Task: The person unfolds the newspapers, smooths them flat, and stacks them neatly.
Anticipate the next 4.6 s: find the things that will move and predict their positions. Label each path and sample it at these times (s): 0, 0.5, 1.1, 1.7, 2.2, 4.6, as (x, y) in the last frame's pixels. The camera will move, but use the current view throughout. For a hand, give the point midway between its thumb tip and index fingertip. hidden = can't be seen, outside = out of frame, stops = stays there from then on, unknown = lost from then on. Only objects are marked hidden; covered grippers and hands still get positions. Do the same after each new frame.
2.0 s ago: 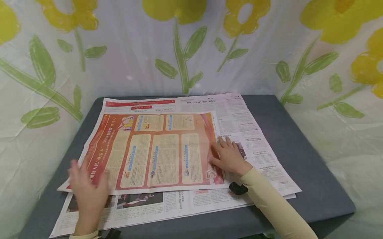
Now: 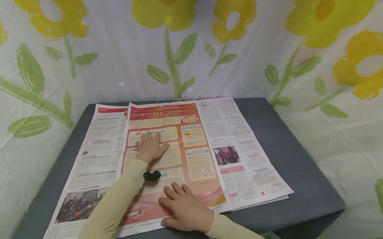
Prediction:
newspaper with orange full-page graphic: (168, 158) (168, 157) (169, 157) (169, 156) (173, 155) (180, 153)
right hand: (157, 211) (150, 203) (149, 203) (156, 185) (196, 156) (286, 150)

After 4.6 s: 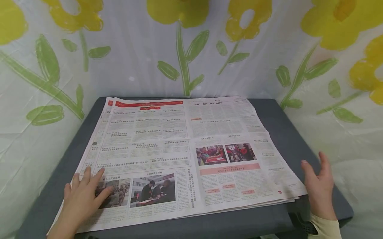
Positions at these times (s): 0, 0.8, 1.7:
left hand: (108, 177) (134, 161) unknown
right hand: (295, 153) (229, 159) unknown

